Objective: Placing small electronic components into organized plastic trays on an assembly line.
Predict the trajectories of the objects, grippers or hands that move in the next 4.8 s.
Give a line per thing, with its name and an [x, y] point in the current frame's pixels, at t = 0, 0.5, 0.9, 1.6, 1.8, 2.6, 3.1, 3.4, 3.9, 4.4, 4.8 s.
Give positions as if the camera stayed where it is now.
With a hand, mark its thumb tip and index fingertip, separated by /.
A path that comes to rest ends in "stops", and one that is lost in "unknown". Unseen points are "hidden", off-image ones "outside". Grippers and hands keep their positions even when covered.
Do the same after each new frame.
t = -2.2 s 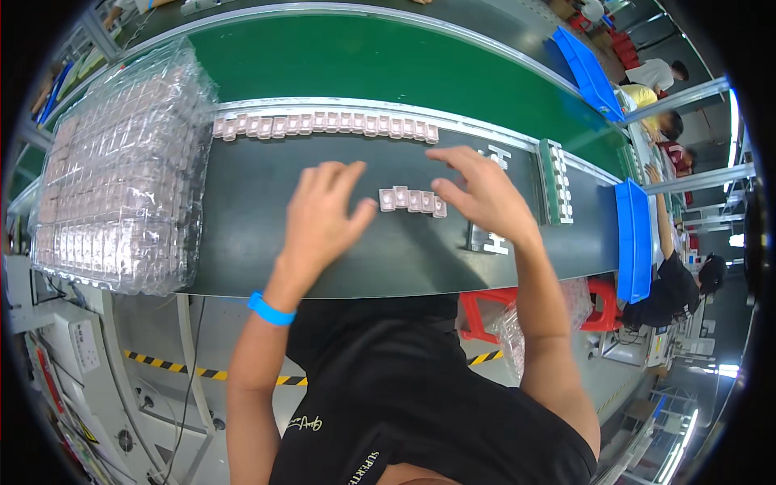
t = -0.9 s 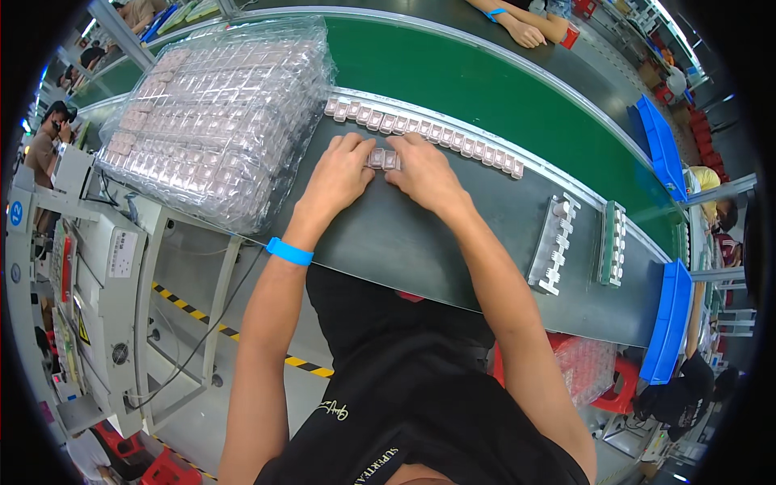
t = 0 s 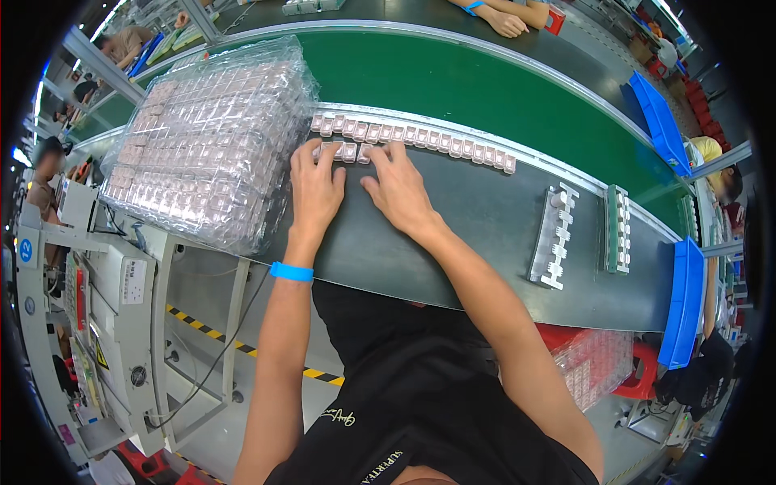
small pink component: [558, 199] [558, 199] [558, 199] [541, 190] [500, 201] hidden hidden hidden hidden [379, 155] [379, 155]
bare metal fixture: [553, 235] [553, 235] [553, 237] [548, 234] [547, 232] [552, 233] [550, 233] [548, 235] [611, 267] [646, 256] [658, 248]
left hand: [339, 170]/[339, 144] [328, 160]/[319, 143] [479, 186]/[492, 174] [535, 193]/[540, 183] [491, 198]/[498, 188] [401, 169]/[403, 152] [375, 151]/[376, 135] [381, 147]/[379, 128] [397, 166]/[408, 157] [407, 181]/[422, 175] [411, 182]/[424, 175]
right hand: [366, 181]/[369, 153] [454, 257]/[461, 234] [566, 244]/[575, 234] [567, 241]/[564, 235] [545, 240]/[563, 222] [545, 242]/[567, 221] [539, 240]/[571, 217] [543, 241]/[569, 224] [613, 288]/[617, 276] [647, 257]/[655, 257] [629, 226]/[640, 219]

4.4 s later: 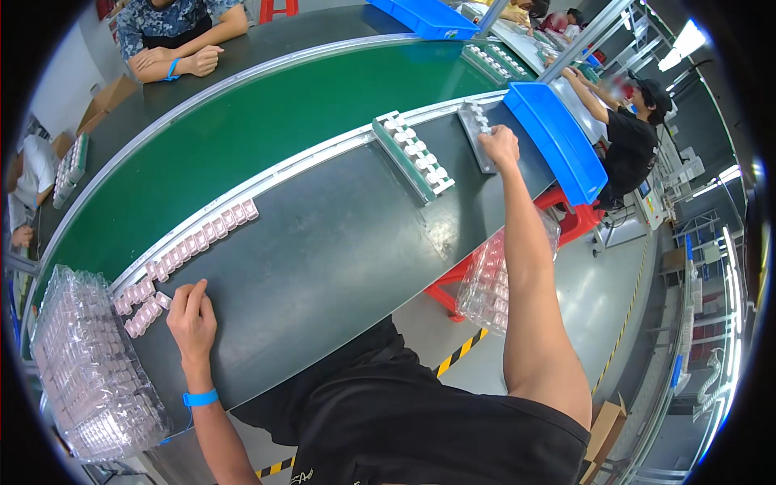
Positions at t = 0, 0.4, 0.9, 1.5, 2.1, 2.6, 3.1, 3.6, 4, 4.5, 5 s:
metal fixture loaded with white components: [415, 155] [415, 155] [383, 189] [351, 242] stops
green strip: [401, 162] [401, 162] [371, 200] [334, 255] [332, 254] [312, 267] [285, 303] [264, 298] [270, 294] [432, 142] [498, 113]
green strip: hidden hidden hidden hidden hidden [358, 223] [256, 296] [250, 302] [264, 298] [433, 140] [500, 112]
left hand: [200, 294]/[202, 282] [201, 294]/[203, 281] [288, 271]/[294, 257] [331, 275]/[341, 256] [337, 272]/[351, 256] [330, 279]/[331, 276] [295, 290]/[298, 290] [246, 265]/[255, 258] [247, 268]/[254, 260] [232, 265]/[241, 257] [250, 260]/[257, 255]
right hand: [481, 137]/[491, 129] [429, 135]/[442, 116] [386, 206]/[395, 160] [380, 229]/[371, 226] [378, 233]/[371, 225] [393, 213]/[383, 210] [321, 305]/[311, 262] [310, 311]/[293, 284] [308, 311]/[296, 279] [441, 165]/[451, 148] [501, 122]/[506, 116]

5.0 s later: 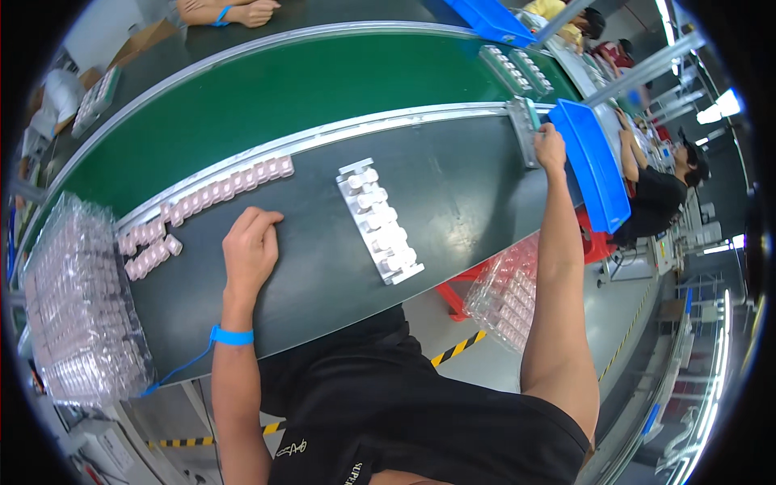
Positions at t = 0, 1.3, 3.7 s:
green strip: [535, 124] [520, 131] [520, 131]
green strip: [537, 122] [523, 129] [523, 129]
left hand: [268, 222]/[277, 218] [157, 224]/[166, 203] [167, 264]/[166, 263]
right hand: [535, 133]/[540, 128] [442, 168]/[443, 156] unknown

